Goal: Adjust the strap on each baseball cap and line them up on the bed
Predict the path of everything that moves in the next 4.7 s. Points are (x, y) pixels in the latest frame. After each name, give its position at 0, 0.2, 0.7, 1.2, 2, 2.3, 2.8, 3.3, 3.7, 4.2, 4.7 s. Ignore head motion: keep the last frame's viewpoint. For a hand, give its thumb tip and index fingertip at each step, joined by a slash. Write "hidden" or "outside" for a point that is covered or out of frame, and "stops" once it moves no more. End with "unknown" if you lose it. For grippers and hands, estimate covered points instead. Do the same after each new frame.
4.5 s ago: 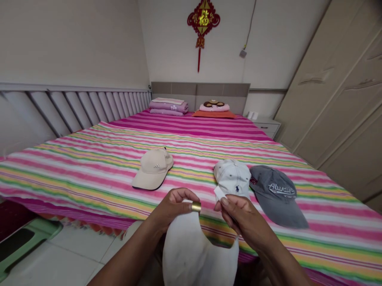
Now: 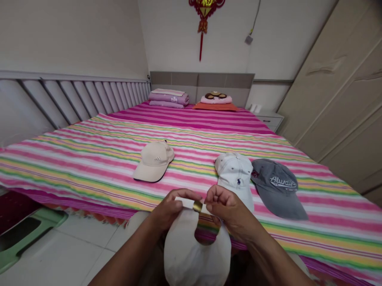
white CK baseball cap: (195, 250) (194, 252) (195, 250) (191, 235) (196, 220) (192, 218) (188, 211) (189, 197) (193, 180) (197, 165) (198, 170)
left hand: (184, 203)/(199, 197) (185, 194)/(198, 198) (191, 206)/(190, 207) (179, 185)/(175, 189) (175, 199)/(181, 196) (173, 196)/(178, 192) (171, 195)/(174, 191) (172, 179)/(179, 178) (177, 196)/(179, 189) (184, 178)/(183, 175) (187, 183)/(185, 182)
right hand: (205, 206)/(209, 202) (204, 206)/(208, 203) (200, 203)/(205, 201) (211, 205)/(205, 207) (220, 181)/(213, 182) (221, 185)/(214, 183) (217, 200)/(207, 201) (209, 207)/(203, 197) (208, 189)/(205, 184) (204, 194)/(204, 197) (206, 191)/(207, 198)

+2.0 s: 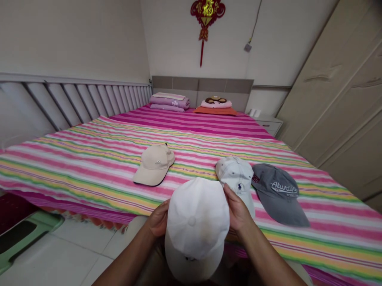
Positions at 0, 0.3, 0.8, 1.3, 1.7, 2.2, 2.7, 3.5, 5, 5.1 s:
white CK baseball cap: (196, 226) (193, 223) (189, 216) (190, 202) (194, 184) (197, 169) (199, 175) stops
beige baseball cap: (154, 164) (154, 164) (154, 164) (154, 164) (154, 164) (154, 164) (154, 164) (155, 164) (145, 165) (145, 165)
left hand: (176, 204)/(181, 201) (174, 201)/(178, 197) (171, 199)/(174, 196) (173, 183)/(180, 182) (177, 200)/(180, 194) (185, 183)/(184, 179) (188, 187)/(185, 186) (146, 179)/(144, 177) (170, 194)/(171, 201) (182, 194)/(182, 199)
right hand: (221, 186)/(214, 187) (222, 191)/(215, 188) (218, 205)/(208, 206) (210, 212)/(204, 202) (208, 194)/(205, 189) (205, 199)/(204, 202) (206, 196)/(208, 203) (199, 213)/(201, 220) (238, 211)/(241, 213) (243, 211)/(247, 212)

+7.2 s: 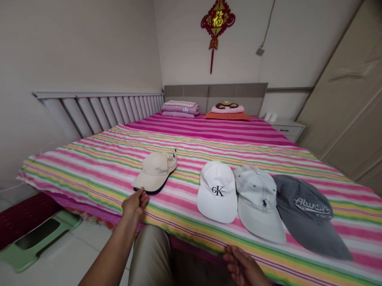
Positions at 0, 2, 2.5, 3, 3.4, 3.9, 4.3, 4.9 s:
beige baseball cap: (155, 171) (206, 265) (216, 268) (224, 268) (217, 275) (206, 277) (204, 280) (206, 284)
right hand: (228, 245)/(228, 248) outside/(234, 259) (254, 247)/(240, 222) (263, 262)/(242, 241) (271, 261)/(263, 258) (260, 233)/(253, 245) (237, 240)/(244, 257) (231, 247)/(241, 264)

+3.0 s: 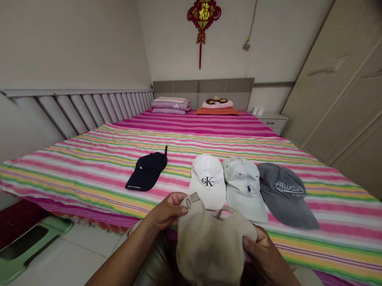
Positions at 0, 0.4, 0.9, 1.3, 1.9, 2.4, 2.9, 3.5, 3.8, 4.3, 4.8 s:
beige baseball cap: (210, 246) (202, 252) (193, 256) (191, 258) (192, 260) (193, 261) (194, 262) (195, 261) (195, 262) (198, 264) (197, 264)
left hand: (187, 211)/(189, 208) (193, 208)/(193, 207) (194, 212)/(197, 211) (194, 215)/(197, 214) (197, 217)/(199, 215) (201, 217)/(202, 218) (204, 218)/(203, 221) (206, 217)/(203, 210) (206, 225)/(207, 214) (210, 227)/(207, 216) (208, 225)/(204, 214)
right hand: (243, 237)/(227, 223) (248, 234)/(243, 233) (240, 212)/(235, 224) (219, 221)/(226, 234) (214, 227)/(223, 240) (215, 224)/(221, 237) (213, 221)/(216, 228) (213, 218)/(218, 226) (214, 216)/(219, 224) (215, 214)/(217, 224) (212, 217)/(218, 227)

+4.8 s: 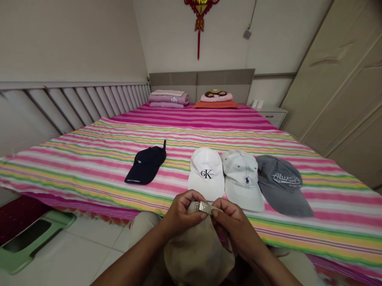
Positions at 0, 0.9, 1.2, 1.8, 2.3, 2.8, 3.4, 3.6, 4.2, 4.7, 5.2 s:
left hand: (206, 215)/(203, 205) (207, 217)/(204, 207) (203, 215)/(200, 204) (200, 217)/(198, 206) (200, 221)/(198, 207) (201, 221)/(200, 209) (200, 210)/(199, 211) (201, 210)/(200, 213) (200, 212)/(194, 214) (206, 216)/(203, 221) (202, 207)/(201, 217)
right hand: (211, 208)/(217, 217) (209, 206)/(213, 214) (211, 206)/(211, 212) (210, 207)/(209, 215) (206, 210)/(215, 219) (206, 211)/(214, 219) (204, 220)/(202, 207) (204, 220)/(201, 215) (208, 222)/(207, 221) (211, 201)/(208, 212) (205, 217)/(210, 223)

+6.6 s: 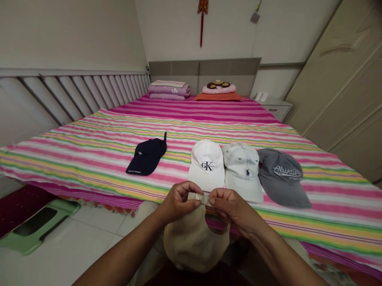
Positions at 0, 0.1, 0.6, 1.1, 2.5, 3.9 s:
beige baseball cap: (193, 239) (193, 239) (192, 236) (191, 237) (188, 226) (187, 208)
left hand: (202, 202)/(201, 195) (203, 203)/(202, 195) (201, 200)/(200, 194) (200, 202)/(200, 196) (181, 183)/(183, 175) (151, 182)/(164, 178)
right hand: (207, 198)/(212, 204) (207, 198)/(212, 205) (207, 192)/(209, 203) (204, 199)/(209, 205) (209, 196)/(210, 207) (216, 164)/(211, 165)

